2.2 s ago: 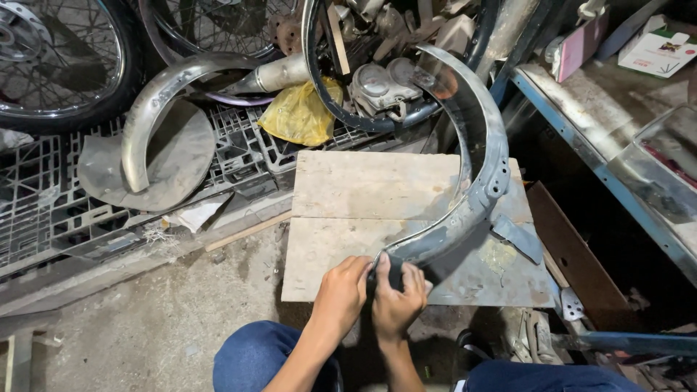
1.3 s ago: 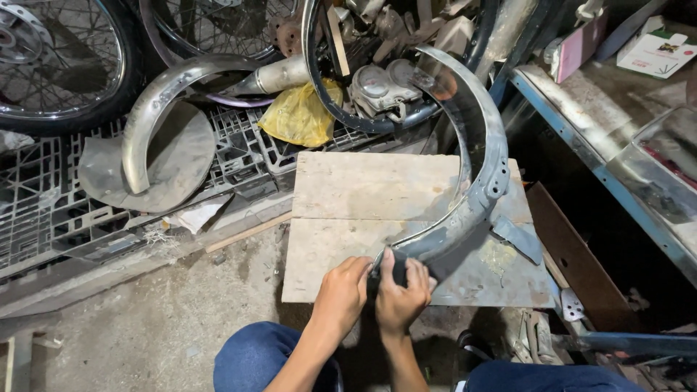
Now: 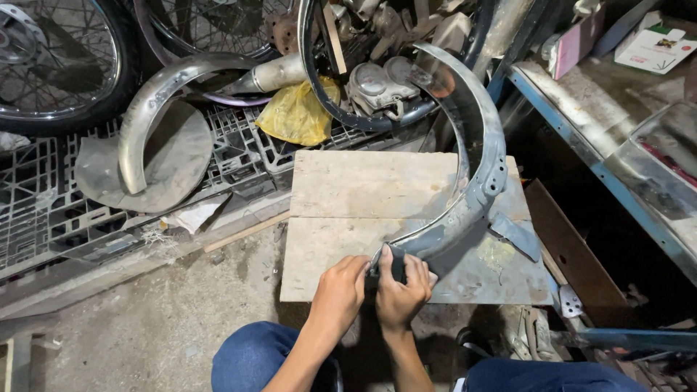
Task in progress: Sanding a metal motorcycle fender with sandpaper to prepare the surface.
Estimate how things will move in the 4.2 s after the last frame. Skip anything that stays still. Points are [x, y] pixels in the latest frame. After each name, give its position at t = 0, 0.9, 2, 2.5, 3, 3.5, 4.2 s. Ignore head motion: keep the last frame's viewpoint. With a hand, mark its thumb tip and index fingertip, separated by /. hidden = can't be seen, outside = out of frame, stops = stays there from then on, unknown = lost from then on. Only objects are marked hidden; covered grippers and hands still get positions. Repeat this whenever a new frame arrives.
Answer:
small dark folded sandpaper: [397, 265] [393, 268] [389, 282] [390, 277] [392, 274] [393, 275] [389, 279]
left hand: [364, 271]/[369, 262] [362, 274]/[370, 262] [364, 277]/[370, 265] [366, 276]/[371, 267] [365, 274]/[370, 265] [366, 275]/[371, 266] [378, 283]/[376, 272]
right hand: [385, 251]/[393, 256] [381, 255]/[389, 257] [376, 268]/[382, 270] [378, 266]/[387, 274] [380, 262]/[390, 269] [381, 262]/[392, 270] [391, 281]/[388, 271]

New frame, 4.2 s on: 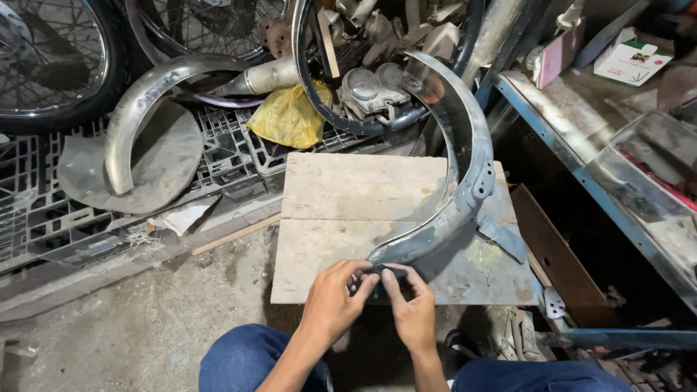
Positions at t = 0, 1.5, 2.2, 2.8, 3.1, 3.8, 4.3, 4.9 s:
small dark folded sandpaper: [383, 277] [377, 275] [394, 280] [414, 273] [396, 266] [403, 258] [402, 258] [401, 264]
left hand: [373, 280]/[370, 269] [362, 268]/[363, 270] [371, 273]/[374, 271] [363, 267]/[361, 253] [363, 272]/[362, 253] stops
right hand: [385, 278]/[382, 269] [361, 304]/[379, 280] [407, 279]/[399, 265] [401, 259]/[402, 250] [387, 283]/[380, 254] [384, 261]/[387, 245] [385, 265]/[383, 246] [377, 261]/[380, 250]

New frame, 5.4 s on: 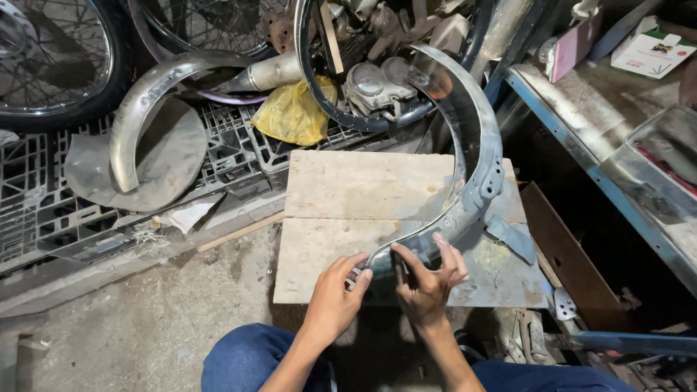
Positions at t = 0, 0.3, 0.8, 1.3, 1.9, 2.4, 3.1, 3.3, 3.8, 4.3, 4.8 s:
right hand: [395, 257]/[396, 246] [381, 269]/[383, 253] [393, 259]/[392, 248] [392, 263]/[390, 249] [394, 271]/[384, 253] [393, 257]/[395, 244] [391, 262]/[387, 250] [393, 259]/[385, 250] [386, 258]/[380, 251] [391, 256]/[396, 242] [384, 259]/[388, 244]

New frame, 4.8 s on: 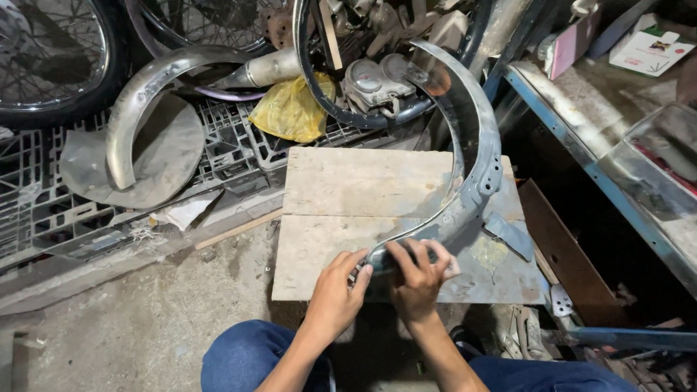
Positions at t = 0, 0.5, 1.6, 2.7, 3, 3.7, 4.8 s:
small dark folded sandpaper: [405, 258] [397, 263] [398, 265] [430, 249] [400, 263] [406, 257] [444, 239]
left hand: [368, 271]/[369, 253] [367, 271]/[369, 254] [363, 272]/[369, 257] [365, 272]/[369, 255] [369, 273]/[371, 254] [376, 273]/[373, 256] [380, 273]/[380, 242]
right hand: [383, 257]/[388, 242] [379, 262]/[379, 251] [383, 261]/[379, 251] [417, 247]/[420, 231] [387, 269]/[387, 251] [390, 270]/[398, 245] [430, 244]/[443, 223]

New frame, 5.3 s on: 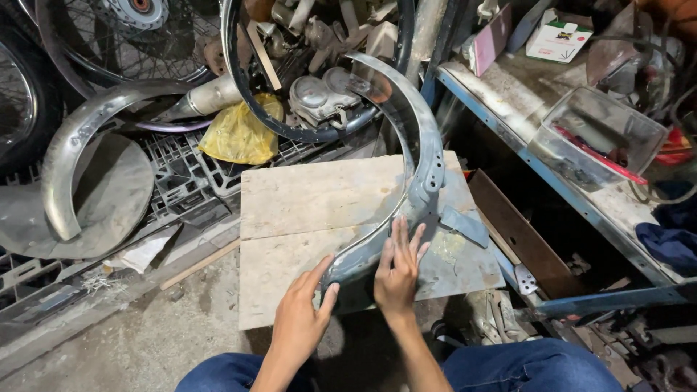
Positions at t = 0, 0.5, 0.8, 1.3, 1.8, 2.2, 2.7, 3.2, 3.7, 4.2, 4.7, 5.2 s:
small dark folded sandpaper: [399, 235] [401, 231] [392, 259] [395, 251] [402, 237] [403, 233] [397, 251] [391, 261] [396, 249] [403, 233] [400, 230] [391, 247]
right hand: [386, 245]/[394, 222] [390, 241]/[396, 218] [382, 274]/[388, 248] [382, 264]/[392, 239] [390, 248]/[399, 224] [393, 245]/[400, 221] [385, 262]/[394, 239] [380, 272]/[388, 248] [384, 261]/[394, 236] [393, 241]/[402, 219] [388, 242]/[398, 218] [379, 259]/[388, 233]

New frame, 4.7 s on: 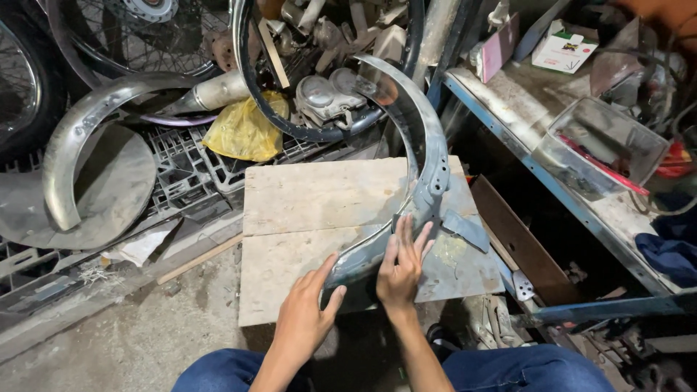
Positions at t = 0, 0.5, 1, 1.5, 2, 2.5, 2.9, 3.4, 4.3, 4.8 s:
small dark folded sandpaper: [402, 231] [393, 247] [384, 264] [384, 265] [395, 236] [398, 226] [384, 264] [387, 259] [393, 238] [394, 260]
right hand: [390, 242]/[400, 219] [381, 258]/[390, 233] [373, 278]/[383, 253] [374, 278]/[384, 252] [386, 249]/[395, 226] [392, 237]/[398, 214] [375, 278]/[382, 253] [377, 273]/[387, 248] [385, 251]/[394, 226] [381, 272]/[392, 247]

